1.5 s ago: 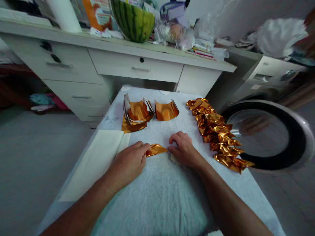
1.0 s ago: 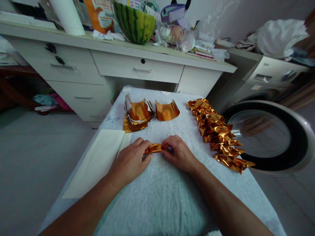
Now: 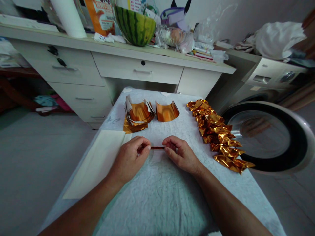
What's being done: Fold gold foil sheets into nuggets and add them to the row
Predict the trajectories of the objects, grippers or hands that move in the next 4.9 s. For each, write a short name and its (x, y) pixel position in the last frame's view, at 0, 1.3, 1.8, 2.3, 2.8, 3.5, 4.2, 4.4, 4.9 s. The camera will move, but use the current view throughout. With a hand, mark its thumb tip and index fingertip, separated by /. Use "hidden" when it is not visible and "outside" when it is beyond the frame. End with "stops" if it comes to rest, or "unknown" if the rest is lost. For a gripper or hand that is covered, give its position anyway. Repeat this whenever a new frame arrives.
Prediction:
folded gold foil nugget: (157, 147) (155, 153) (156, 151) (160, 150) (160, 149) (160, 152) (161, 151) stops
left hand: (149, 146)/(151, 148) (147, 142)/(147, 143) (148, 141)/(149, 141) (154, 150)/(156, 144) (150, 145)/(154, 142) (150, 150)/(151, 150) (152, 150)/(151, 150) (153, 152)/(154, 149) (155, 152)/(156, 149)
right hand: (165, 150)/(163, 147) (164, 155)/(163, 151) (166, 153)/(165, 149) (171, 148)/(169, 145) (172, 153)/(167, 145) (172, 156)/(170, 154) (175, 155)/(171, 151) (175, 154)/(170, 150) (174, 152)/(170, 152)

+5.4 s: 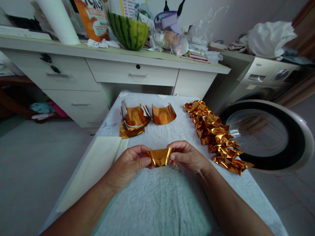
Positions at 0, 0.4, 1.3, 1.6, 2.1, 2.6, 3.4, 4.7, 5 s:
folded gold foil nugget: (160, 157) (161, 158) (160, 155) (157, 152) (154, 153) (155, 154) (154, 156) (154, 153) (154, 154)
left hand: (153, 159)/(153, 155) (154, 161)/(152, 158) (155, 165)/(158, 164) (151, 153)/(150, 146) (147, 152)/(151, 149) (148, 152)/(151, 153) (147, 152)/(149, 151) (147, 152)/(149, 153) (147, 151)/(147, 155)
right hand: (170, 157)/(167, 155) (171, 159)/(170, 152) (165, 147)/(168, 150) (165, 148)/(167, 150) (163, 152)/(161, 152) (162, 152)/(162, 155) (159, 153)/(160, 157) (161, 150)/(160, 154) (161, 149)/(160, 155)

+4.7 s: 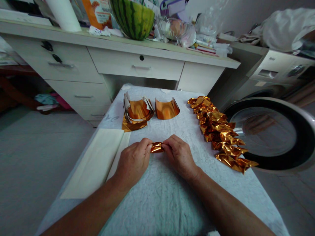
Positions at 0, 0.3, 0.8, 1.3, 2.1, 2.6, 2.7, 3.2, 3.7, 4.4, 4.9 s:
left hand: (150, 145)/(151, 147) (149, 145)/(149, 149) (147, 143)/(151, 141) (151, 146)/(154, 144) (150, 145)/(154, 144) (151, 146)/(155, 145) (152, 146)/(155, 145) (153, 146)/(156, 143) (148, 142)/(152, 139) (146, 145)/(149, 139) (147, 139)/(149, 144)
right hand: (164, 145)/(162, 148) (163, 144)/(162, 149) (163, 148)/(161, 150) (166, 145)/(165, 149) (163, 148)/(163, 149) (162, 147)/(161, 147) (162, 147)/(161, 149) (163, 144)/(161, 151) (164, 147)/(163, 150) (164, 149)/(163, 138) (166, 146)/(166, 148)

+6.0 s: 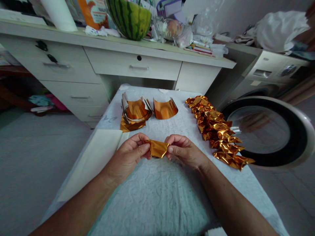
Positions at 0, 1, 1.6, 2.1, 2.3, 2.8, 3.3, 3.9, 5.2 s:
left hand: (151, 145)/(148, 144) (154, 148)/(152, 147) (153, 147)/(149, 143) (156, 153)/(147, 151) (155, 154)/(149, 152) (147, 153)/(154, 156) (154, 151)/(153, 145) (150, 144)/(153, 142) (148, 145)/(151, 146)
right hand: (169, 149)/(169, 150) (168, 149)/(169, 146) (170, 146)/(170, 143) (170, 149)/(170, 145) (170, 152)/(171, 147) (173, 142)/(170, 136) (167, 142)/(168, 146) (165, 145)/(164, 148) (162, 149)/(160, 152)

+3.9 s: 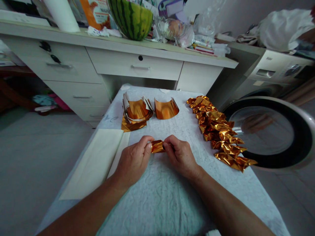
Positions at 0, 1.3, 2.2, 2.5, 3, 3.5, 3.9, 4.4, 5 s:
folded gold foil nugget: (157, 146) (155, 150) (156, 151) (158, 152) (157, 151) (157, 148) (158, 148) (162, 140) (183, 121)
left hand: (151, 144)/(154, 142) (149, 145)/(152, 146) (152, 144)/(153, 147) (153, 148)/(153, 154) (151, 146)/(152, 150) (150, 144)/(152, 144) (151, 145)/(153, 144) (147, 139)/(152, 135) (155, 147)/(156, 141)
right hand: (166, 145)/(165, 148) (162, 149)/(161, 152) (162, 149)/(162, 151) (164, 147)/(163, 150) (164, 146)/(164, 150) (166, 149)/(163, 146) (166, 148)/(164, 144) (172, 141)/(172, 141) (186, 129)/(188, 128)

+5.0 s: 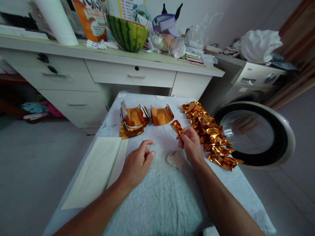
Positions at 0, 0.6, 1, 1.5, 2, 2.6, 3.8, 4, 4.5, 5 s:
folded gold foil nugget: (177, 127) (190, 117) hidden hidden hidden hidden hidden hidden hidden hidden
gold foil sheet with white back: (162, 116) (162, 116) (162, 116) (162, 116) (162, 116) (162, 116) (165, 128) (164, 128) (169, 130) (165, 144)
left hand: (152, 152)/(153, 146) (153, 154)/(155, 149) (153, 155)/(156, 151) (152, 156)/(156, 154) (152, 156)/(155, 157) (152, 157)/(156, 158) (151, 152)/(153, 154) (150, 151)/(151, 149) (151, 150)/(150, 141) (153, 158)/(152, 137)
right hand: (181, 134)/(183, 133) (191, 122)/(195, 116) (181, 123)/(183, 116) (171, 129)/(171, 126) (173, 120)/(173, 120) (172, 117)/(172, 120) (180, 126)/(180, 130) (180, 128)/(181, 128) (180, 129)/(183, 128) (178, 147)/(175, 143)

